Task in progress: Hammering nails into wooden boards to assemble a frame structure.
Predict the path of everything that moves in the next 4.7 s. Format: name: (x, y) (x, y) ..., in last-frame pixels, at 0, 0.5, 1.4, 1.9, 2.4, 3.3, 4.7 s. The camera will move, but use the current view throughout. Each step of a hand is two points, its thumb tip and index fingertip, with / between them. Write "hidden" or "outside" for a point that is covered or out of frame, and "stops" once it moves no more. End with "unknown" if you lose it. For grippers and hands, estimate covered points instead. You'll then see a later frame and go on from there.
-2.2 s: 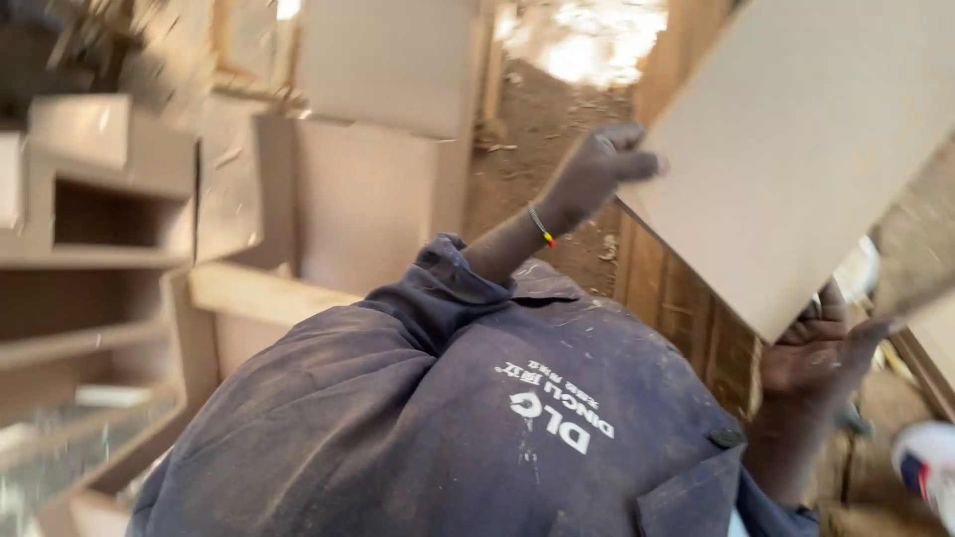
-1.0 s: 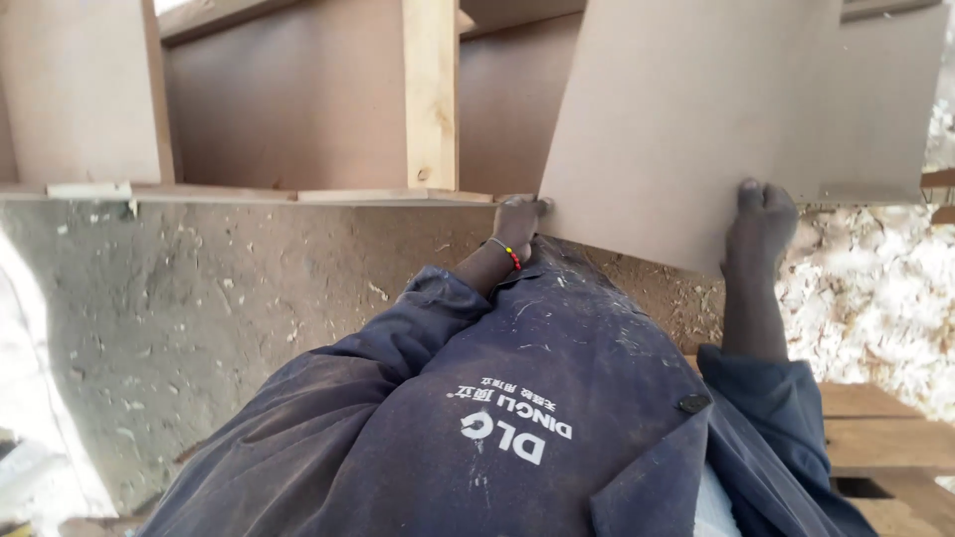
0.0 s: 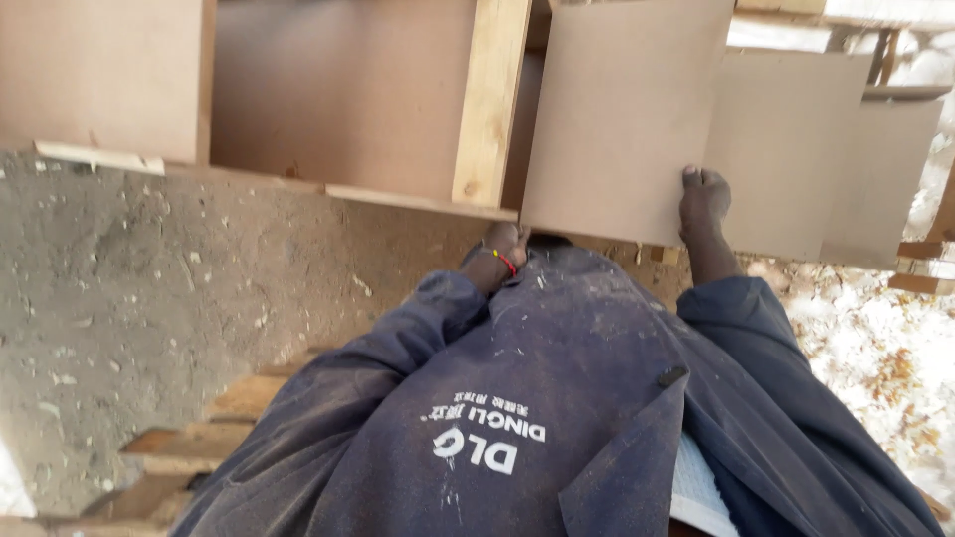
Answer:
rectangular beige MDF board: (624, 119) (620, 153) (614, 149) (615, 150) (618, 121) (599, 98) (629, 126)
left hand: (524, 229)/(511, 215) (533, 230)/(530, 226) (526, 227)/(524, 237) (519, 224)/(523, 209) (542, 214)/(541, 212) (591, 105)/(591, 73) (556, 175)/(536, 154)
right hand: (693, 169)/(692, 174) (681, 178)/(682, 182) (670, 196)/(671, 188) (668, 195)/(669, 184) (661, 188)/(669, 183) (680, 183)/(653, 168) (686, 173)/(689, 160)

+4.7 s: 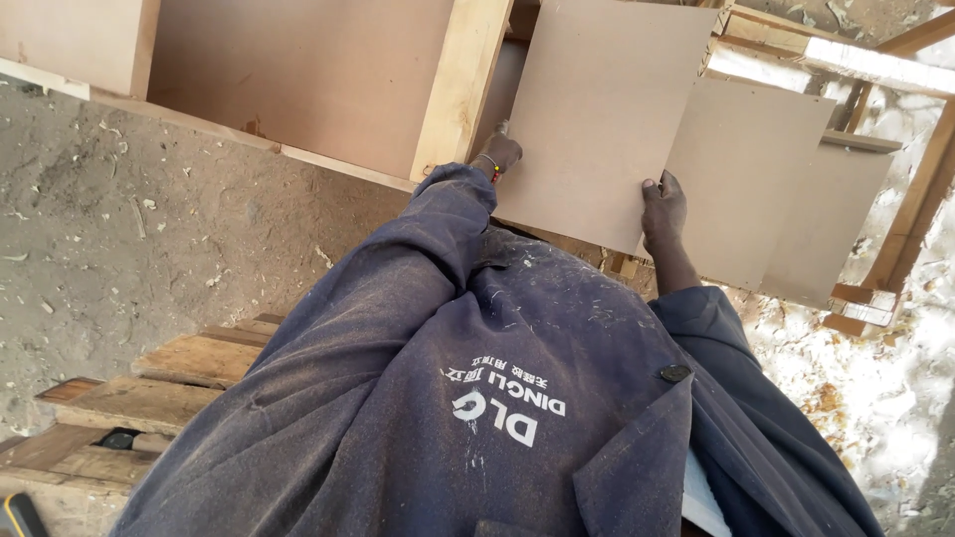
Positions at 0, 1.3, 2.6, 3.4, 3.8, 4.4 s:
rectangular beige MDF board: (603, 122) (715, 142) (601, 143) (591, 163) (599, 165) (589, 161)
right hand: (649, 177)/(655, 165) (784, 173)/(829, 199) (654, 206)/(654, 205) (637, 232)/(633, 221) stops

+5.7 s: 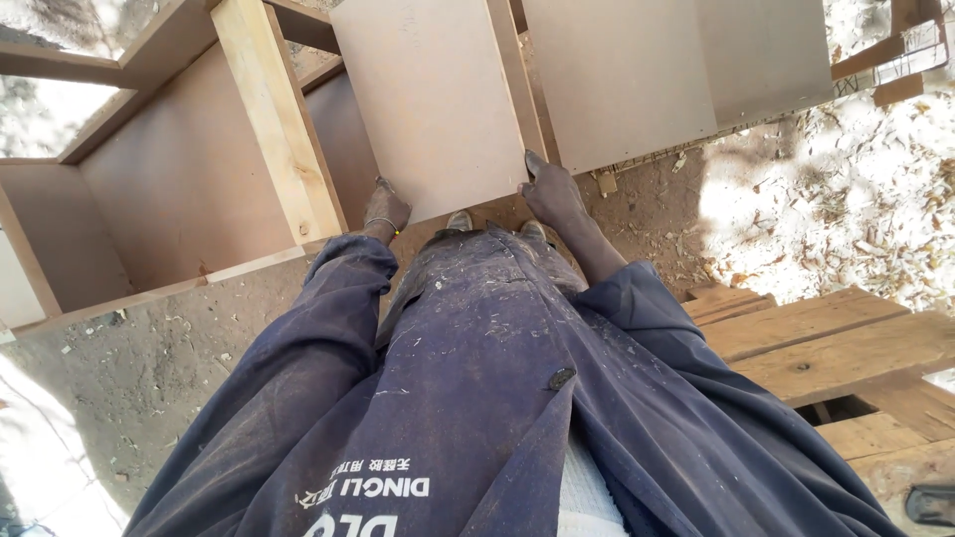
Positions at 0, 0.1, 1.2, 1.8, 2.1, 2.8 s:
rectangular beige MDF board: (436, 94) (435, 97) (443, 113) (445, 115) (444, 92) (448, 95)
left hand: (409, 208)/(379, 181) (411, 210)/(379, 182) (421, 228)/(409, 201) (420, 230)/(409, 205) (422, 227)/(412, 202) (424, 222)/(422, 205)
right hand: (519, 187)/(527, 156) (518, 187)/(526, 155) (555, 87)/(536, 105) (510, 111)/(501, 117) (491, 130)/(508, 123) (497, 130)/(515, 124)

